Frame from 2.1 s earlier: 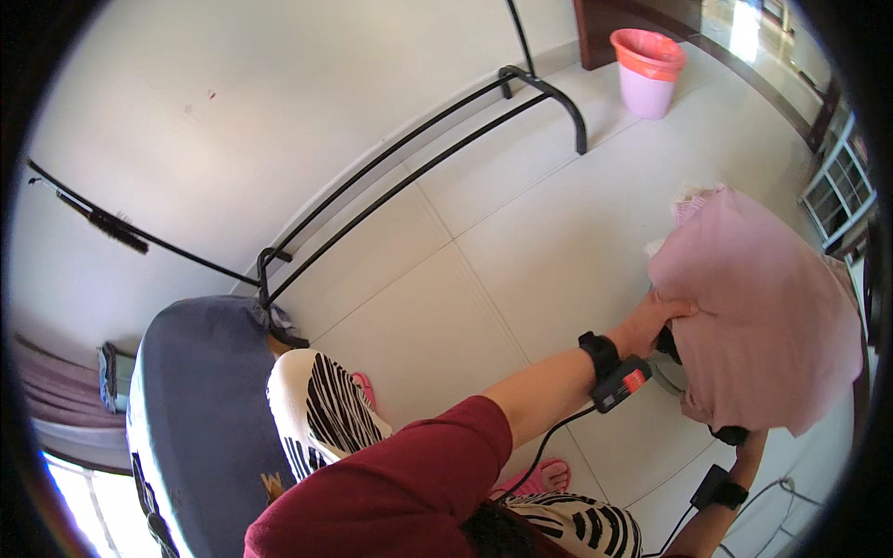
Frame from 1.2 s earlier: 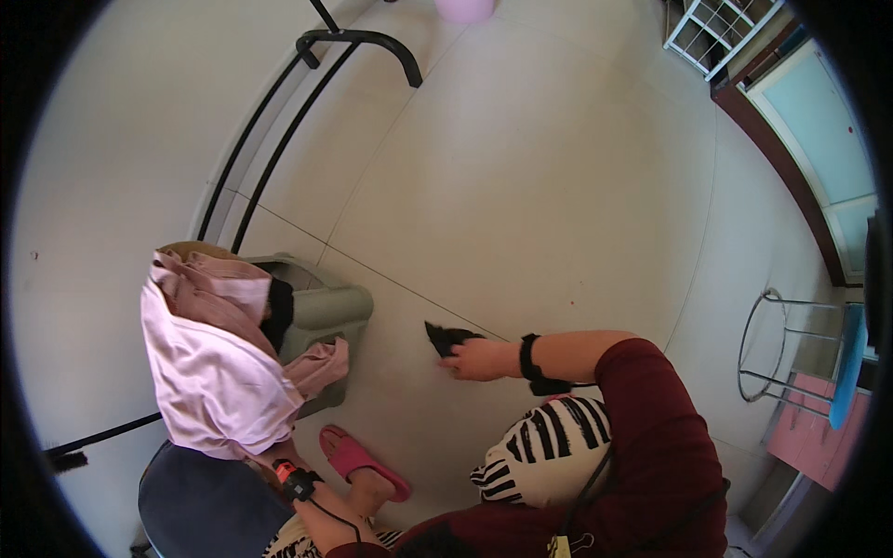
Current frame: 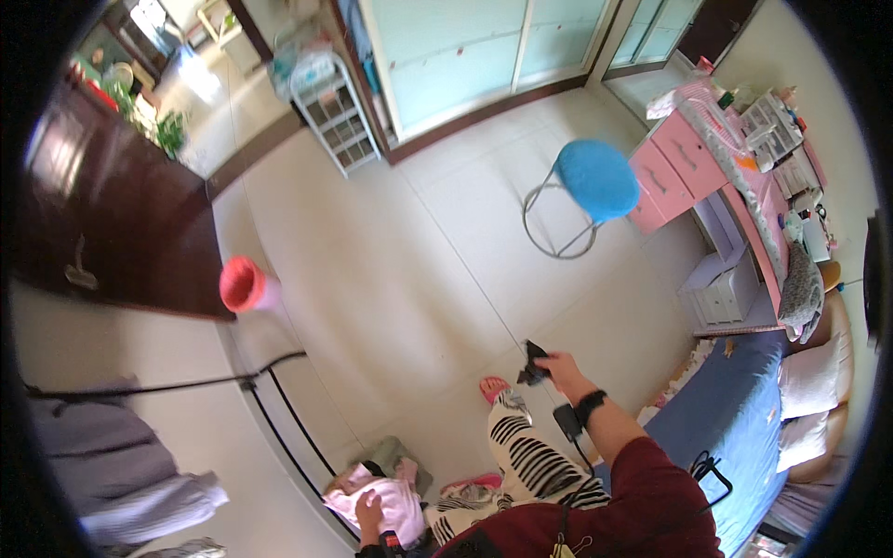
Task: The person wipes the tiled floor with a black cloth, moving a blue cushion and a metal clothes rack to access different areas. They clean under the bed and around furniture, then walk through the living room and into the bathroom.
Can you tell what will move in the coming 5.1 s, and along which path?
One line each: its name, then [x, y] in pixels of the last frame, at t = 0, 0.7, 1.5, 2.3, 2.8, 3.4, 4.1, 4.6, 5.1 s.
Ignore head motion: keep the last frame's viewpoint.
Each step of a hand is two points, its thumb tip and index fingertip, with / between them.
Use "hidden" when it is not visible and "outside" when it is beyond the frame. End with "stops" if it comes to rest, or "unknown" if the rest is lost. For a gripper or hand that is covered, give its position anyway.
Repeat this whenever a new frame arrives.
black cloth: [534, 364] [438, 241] [288, 137] [250, 90] [221, 69] [237, 50] [197, 48] [194, 37] [174, 41]
left hand: [381, 496]/[373, 488] [290, 419]/[294, 412] [217, 254]/[224, 255] [168, 166]/[172, 168] [179, 119]/[182, 121] [174, 82]/[176, 84] [149, 101]/[151, 102] [154, 69]/[156, 70] [153, 68]/[153, 70]
right hand: [533, 359]/[534, 359] [450, 236]/[447, 228] [292, 124]/[287, 131] [253, 81]/[251, 87] [224, 62]/[222, 67] [239, 45]/[237, 49] [198, 43]/[198, 47] [195, 34]/[195, 35] [176, 38]/[175, 39]

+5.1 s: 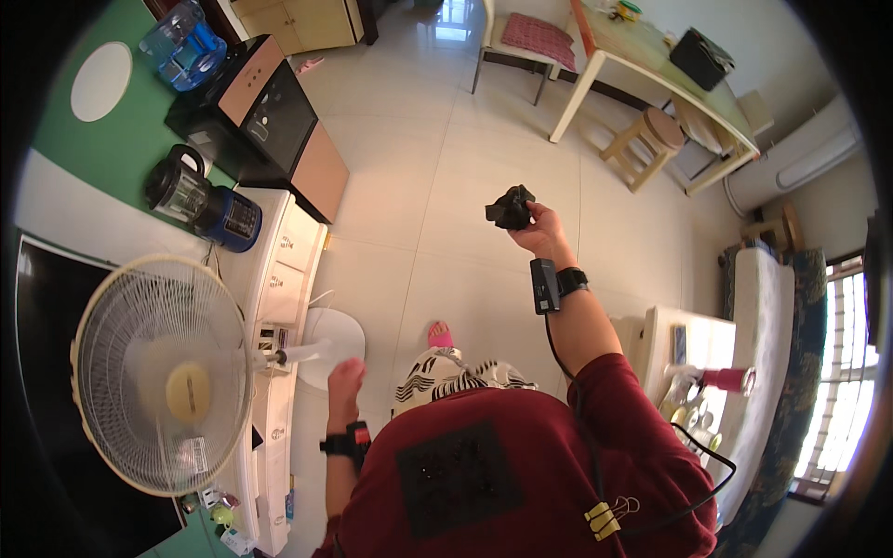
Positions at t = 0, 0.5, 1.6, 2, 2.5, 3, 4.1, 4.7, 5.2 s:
black cloth: [511, 209] [448, 79] [316, 10] [266, 28] [218, 47] [186, 90] [139, 178] [133, 238] [102, 283]
left hand: [364, 365]/[361, 357] [467, 93]/[462, 65] outside outside/[293, 5] [251, 16]/[246, 20] [204, 34]/[210, 32] [129, 143]/[122, 151] [100, 184]/[99, 188] [94, 238]/[96, 240]
right hand: [528, 203]/[518, 194] [457, 68]/[451, 72] [321, 10]/[321, 11] [269, 24]/[264, 25] [218, 41]/[216, 44] [186, 89]/[184, 91] [139, 173]/[137, 181] [131, 240]/[132, 245] [98, 282]/[102, 288]

